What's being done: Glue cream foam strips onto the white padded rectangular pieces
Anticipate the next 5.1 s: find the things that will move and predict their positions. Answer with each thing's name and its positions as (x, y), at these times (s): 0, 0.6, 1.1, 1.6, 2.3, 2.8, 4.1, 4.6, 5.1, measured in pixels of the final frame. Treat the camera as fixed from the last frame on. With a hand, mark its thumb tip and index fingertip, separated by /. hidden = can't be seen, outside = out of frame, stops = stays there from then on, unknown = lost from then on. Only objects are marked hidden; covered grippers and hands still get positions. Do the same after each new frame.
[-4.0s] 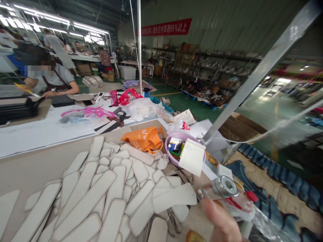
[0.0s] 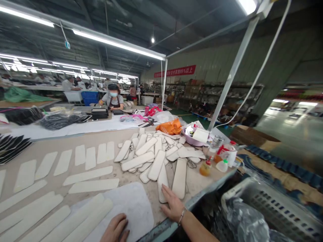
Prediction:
white padded rectangular piece: (180, 177) (181, 174) (174, 176) (140, 224) (125, 234) (123, 237) stops
long cream foam strip: (25, 212) (25, 212) (25, 212) (25, 212) (25, 212) (25, 212) (6, 226) outside outside
long cream foam strip: (31, 218) (31, 218) (31, 218) (31, 218) (31, 218) (31, 218) (31, 218) (8, 239) outside
left hand: (128, 233)/(129, 223) (127, 234)/(132, 222) (124, 233)/(129, 222) (103, 238)/(111, 227) outside outside outside outside outside
right hand: (163, 207)/(161, 190) (178, 186)/(188, 177) (176, 177)/(176, 174) (152, 220)/(151, 218) (145, 208)/(142, 200) (146, 205)/(145, 197) (144, 203)/(145, 195) unknown

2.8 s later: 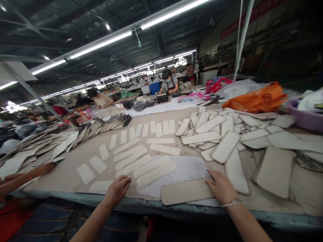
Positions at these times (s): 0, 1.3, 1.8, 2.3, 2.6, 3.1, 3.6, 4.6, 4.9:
long cream foam strip: (128, 152) (130, 153) (125, 145) (122, 145) (119, 144) (126, 136) (157, 135) (180, 140) (172, 141)
long cream foam strip: (131, 159) (131, 159) (131, 158) (125, 157) (117, 156) (118, 150) (152, 152) (178, 160) (183, 159)
left hand: (130, 182)/(132, 180) (114, 160)/(114, 163) (111, 151)/(111, 152) (109, 141)/(109, 142) (104, 136)/(104, 137) (105, 121)/(105, 122) (139, 119)/(138, 120) (166, 125)/(164, 126) (157, 127)/(153, 130)

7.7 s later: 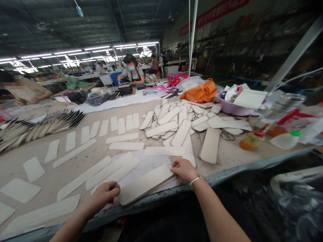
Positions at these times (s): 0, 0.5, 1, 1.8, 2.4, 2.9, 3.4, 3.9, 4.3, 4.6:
left hand: (120, 190)/(117, 195) (122, 190)/(122, 193) (126, 189)/(122, 195) (117, 198)/(116, 196) (124, 209)/(130, 201) stops
right hand: (173, 170)/(173, 168) (176, 172)/(173, 169) (176, 173)/(173, 169) (175, 173)/(174, 169) (176, 173)/(173, 169) (176, 173)/(173, 168) (175, 172)/(174, 168) (176, 172)/(174, 168) (171, 169)/(173, 163) (134, 217)/(133, 188)

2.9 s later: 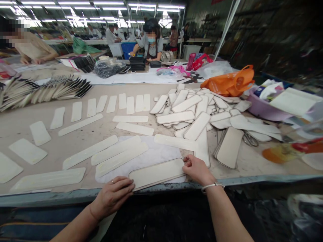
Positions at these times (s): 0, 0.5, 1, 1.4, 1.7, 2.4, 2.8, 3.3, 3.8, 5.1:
white padded rectangular piece: (157, 175) (157, 175) (157, 175) (157, 175) (157, 175) (157, 175) (157, 175) (157, 175) (157, 175) (163, 157)
long cream foam strip: (157, 173) (158, 173) (157, 173) (157, 175) (157, 175) (157, 175) (157, 175) (157, 175) (157, 175) (163, 156)
left hand: (129, 192)/(136, 187) (128, 193)/(136, 187) (129, 191)/(137, 187) (129, 192)/(137, 187) (130, 192)/(137, 188) (123, 193)/(129, 183) (169, 198)/(165, 171) (140, 201)/(142, 179) (141, 201)/(143, 179) (149, 156)/(146, 154)
right hand: (187, 168)/(184, 162) (186, 167)/(184, 162) (187, 167)/(185, 162) (184, 164)/(186, 158) (141, 205)/(141, 176) (172, 181)/(178, 163) (171, 182)/(178, 163) (170, 181)/(177, 161) (162, 184)/(167, 163) (211, 153)/(199, 150)

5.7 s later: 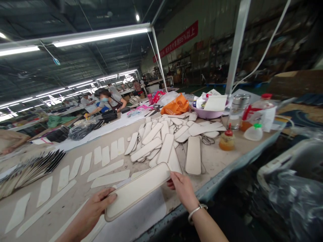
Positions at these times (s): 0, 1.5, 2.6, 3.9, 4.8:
white padded rectangular piece: (138, 192) (143, 139) stops
long cream foam strip: (138, 191) (143, 139) stops
long cream foam strip: (141, 174) (141, 174) (151, 173) (141, 209) (146, 213)
white padded rectangular piece: (193, 155) (189, 152) (147, 215) stops
left hand: (117, 191)/(119, 190) (180, 157)/(181, 154) (129, 184)/(128, 189) (105, 227)/(106, 232) (119, 227)/(118, 232)
right hand: (170, 172)/(167, 180) (151, 210)/(151, 209) (150, 218)/(149, 219) (169, 185)/(168, 184) (171, 192)/(174, 193)

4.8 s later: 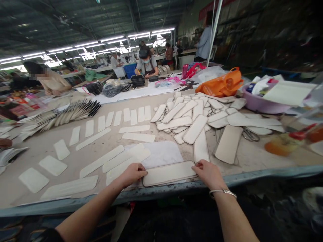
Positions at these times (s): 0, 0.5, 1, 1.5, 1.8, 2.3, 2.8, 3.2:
left hand: (146, 173)/(145, 175) (146, 169)/(145, 173) (147, 169)/(145, 171) (144, 180)/(148, 178) stops
right hand: (195, 167)/(197, 169) (195, 165)/(196, 167) (195, 166)/(196, 168) (194, 166)/(196, 169) (195, 166)/(195, 167) (195, 166)/(195, 167) (169, 174)/(171, 159) (174, 181)/(178, 163)

